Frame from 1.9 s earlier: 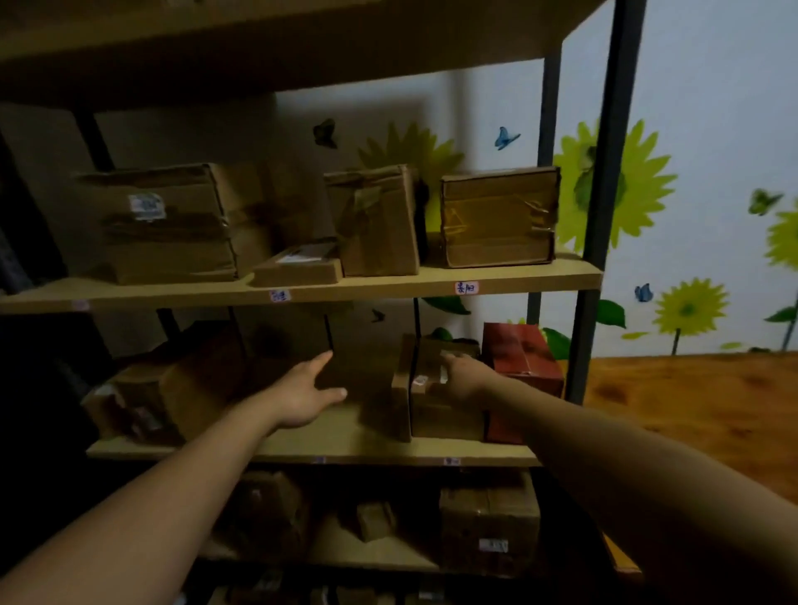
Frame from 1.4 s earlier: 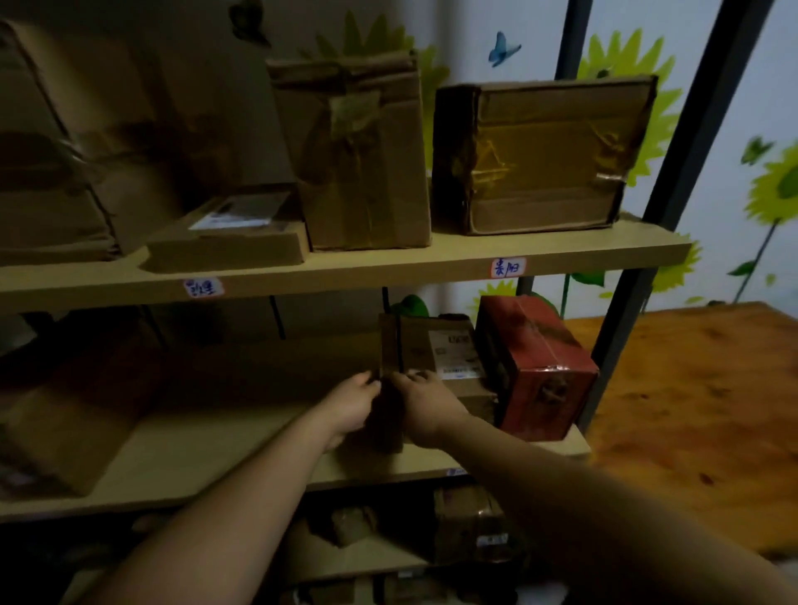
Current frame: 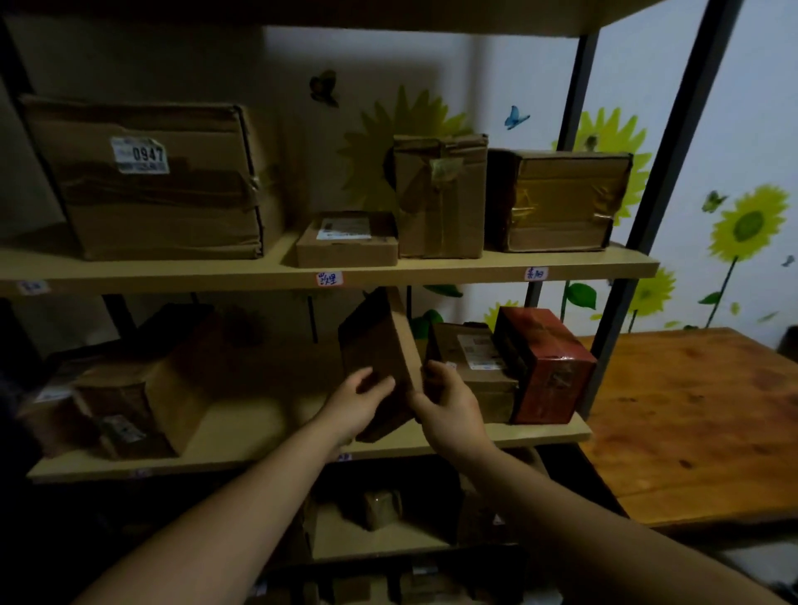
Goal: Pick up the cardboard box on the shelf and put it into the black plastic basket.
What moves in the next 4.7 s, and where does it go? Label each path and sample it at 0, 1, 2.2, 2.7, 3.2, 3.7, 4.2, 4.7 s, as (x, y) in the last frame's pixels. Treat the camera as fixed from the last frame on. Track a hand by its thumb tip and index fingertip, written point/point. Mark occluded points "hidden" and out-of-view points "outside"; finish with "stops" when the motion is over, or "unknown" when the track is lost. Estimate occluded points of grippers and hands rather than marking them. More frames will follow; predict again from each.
thin flat cardboard box with white label: (380, 362) (363, 374) (705, 502) outside outside outside outside outside
left hand: (392, 374)/(372, 364) (324, 409)/(313, 380) (647, 566)/(622, 472) outside outside outside outside outside
right hand: (409, 393)/(427, 359) (403, 427)/(431, 372) outside outside outside outside outside outside

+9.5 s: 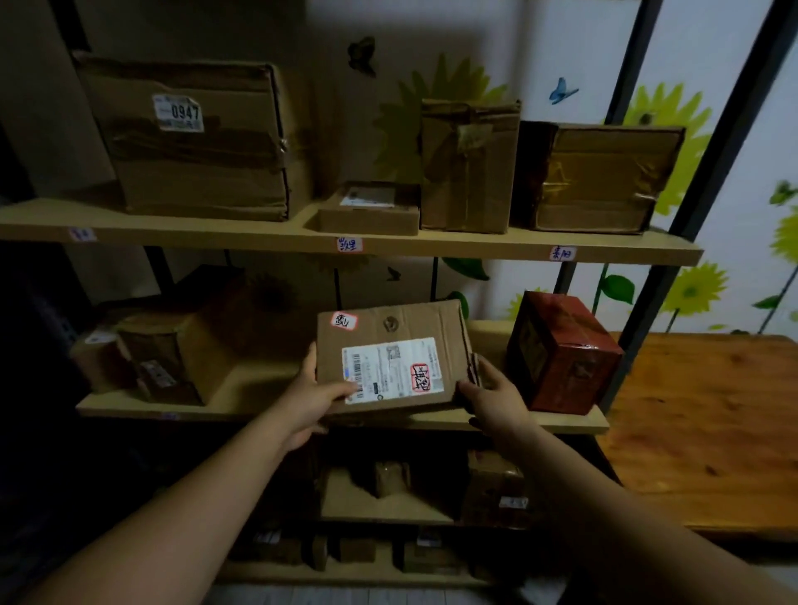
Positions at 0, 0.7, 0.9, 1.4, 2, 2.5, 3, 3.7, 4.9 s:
brown cardboard box with white label and round logo: (395, 357) (398, 379) (400, 387) (477, 372) (657, 498) outside outside outside outside
left hand: (358, 389)/(324, 340) (343, 369)/(324, 334) (354, 369)/(314, 350) (434, 438)/(398, 370) (448, 567)/(421, 468) outside outside outside outside
right hand: (459, 384)/(476, 356) (451, 402)/(484, 354) (450, 415)/(472, 400) (500, 430)/(514, 390) outside/(739, 502) outside outside outside outside

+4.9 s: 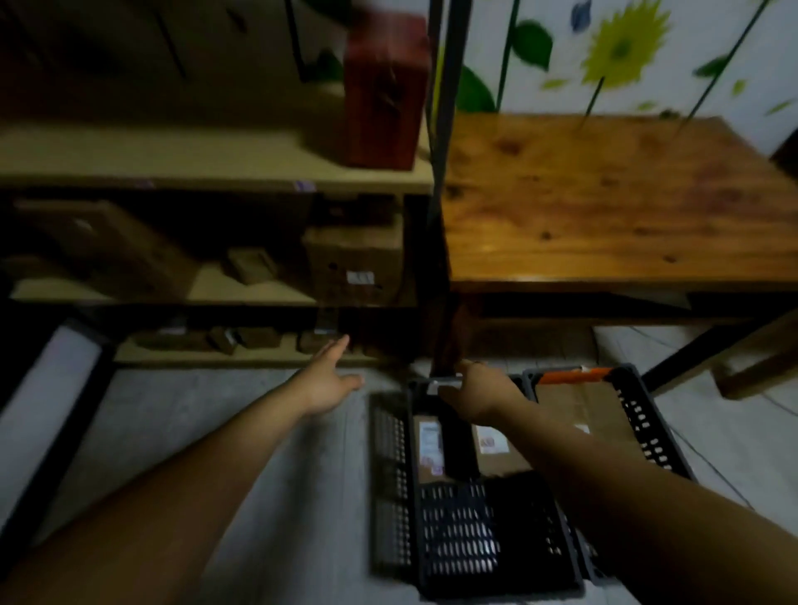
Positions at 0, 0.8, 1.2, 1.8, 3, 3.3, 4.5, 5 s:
red and brown cardboard box: (387, 90) (387, 90) (380, 71) (160, 84) (216, 87) (202, 108) (107, 78) (512, 329)
left hand: (365, 372)/(345, 329) (283, 91)/(268, 38) (362, 64)/(355, 32) (107, 64)/(115, 51) (168, 92)/(177, 92) (158, 118)/(151, 110) outside (386, 396)/(378, 286)
right hand: (439, 387)/(450, 375) (386, 117)/(418, 89) (384, 81)/(415, 51) (158, 93)/(173, 76) (210, 99)/(254, 54) (215, 114)/(247, 115) (137, 193)/(215, 125) (554, 464)/(641, 379)

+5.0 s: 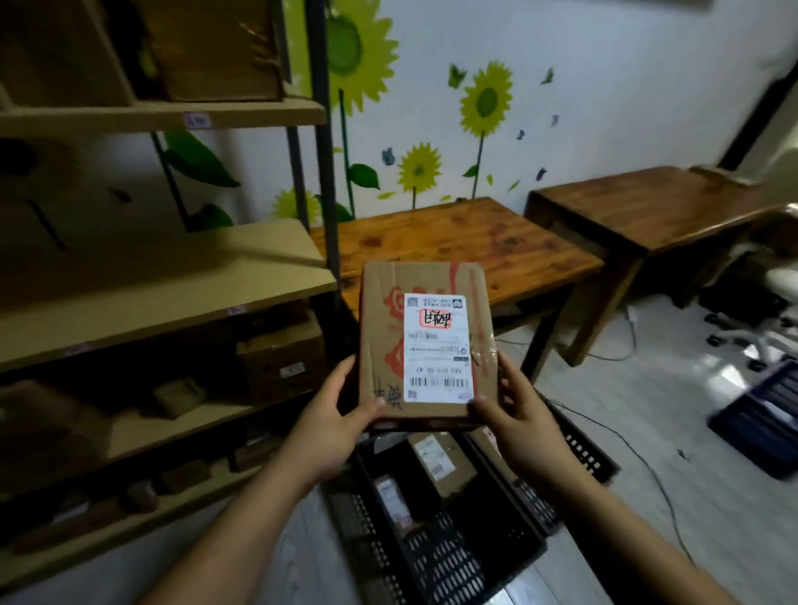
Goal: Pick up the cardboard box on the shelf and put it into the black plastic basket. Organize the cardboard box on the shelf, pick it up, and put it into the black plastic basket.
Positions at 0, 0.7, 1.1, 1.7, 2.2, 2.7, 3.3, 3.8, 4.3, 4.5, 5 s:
red and brown cardboard box: (428, 343) (425, 374) (413, 447) (410, 476) (399, 476) stops
left hand: (385, 395)/(355, 347) (406, 403)/(381, 381) (408, 466)/(386, 456) (406, 493)/(387, 482) (404, 505)/(399, 491) (406, 511)/(396, 489) (296, 478)/(269, 452) (127, 433)/(91, 401) (206, 362)/(187, 345) (244, 346)/(223, 335) (257, 348)/(233, 342)
right hand: (468, 393)/(485, 344) (454, 411)/(447, 367) (440, 466)/(428, 436) (438, 490)/(431, 467) (428, 496)/(416, 475) (431, 501)/(417, 476) (375, 452)/(377, 426) (285, 387)/(288, 367) (282, 352)/(287, 336) (287, 341)/(303, 323) (292, 340)/(316, 320)

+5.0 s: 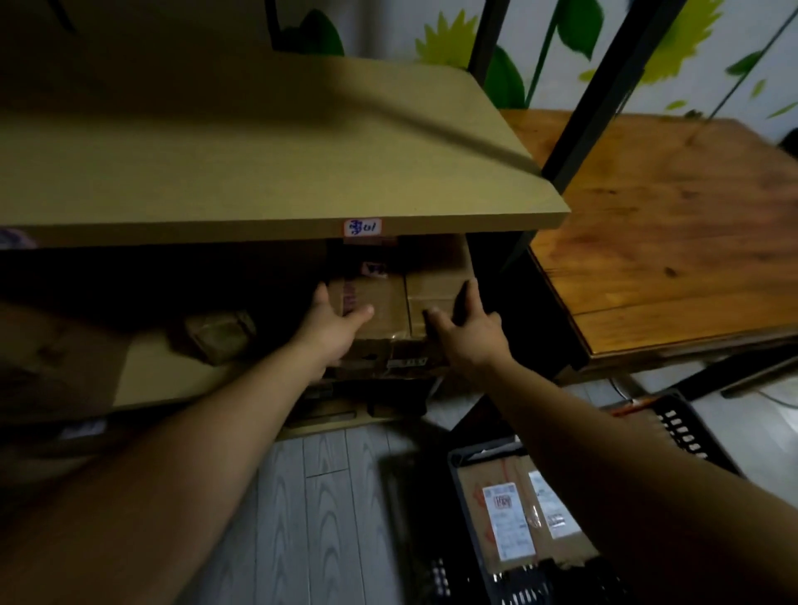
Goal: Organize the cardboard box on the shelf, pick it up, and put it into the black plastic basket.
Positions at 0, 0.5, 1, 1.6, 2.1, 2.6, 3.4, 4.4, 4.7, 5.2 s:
large taped cardboard box: (399, 306) (404, 363) (406, 420) (406, 305) (406, 300) (399, 296) stops
small taped cardboard box with handwriting: (221, 336) (221, 336) (221, 336) (221, 336) (221, 336) (221, 336) (220, 356) (249, 337) (238, 341) (233, 351)
left hand: (370, 302)/(326, 278) (384, 463)/(323, 412) (388, 540)/(332, 484) (382, 348)/(366, 302) (366, 340)/(336, 283) (182, 346)/(147, 318) (176, 370)/(190, 365) (201, 348)/(196, 322) (201, 346)/(187, 334) (188, 343)/(199, 339)
right hand: (433, 303)/(477, 274) (450, 455)/(501, 390) (451, 529)/(506, 457) (455, 330)/(461, 295) (447, 300)/(457, 269) (240, 352)/(256, 305) (230, 373)/(245, 332) (239, 364)/(268, 333) (232, 359)/(265, 320) (257, 330)/(266, 327)

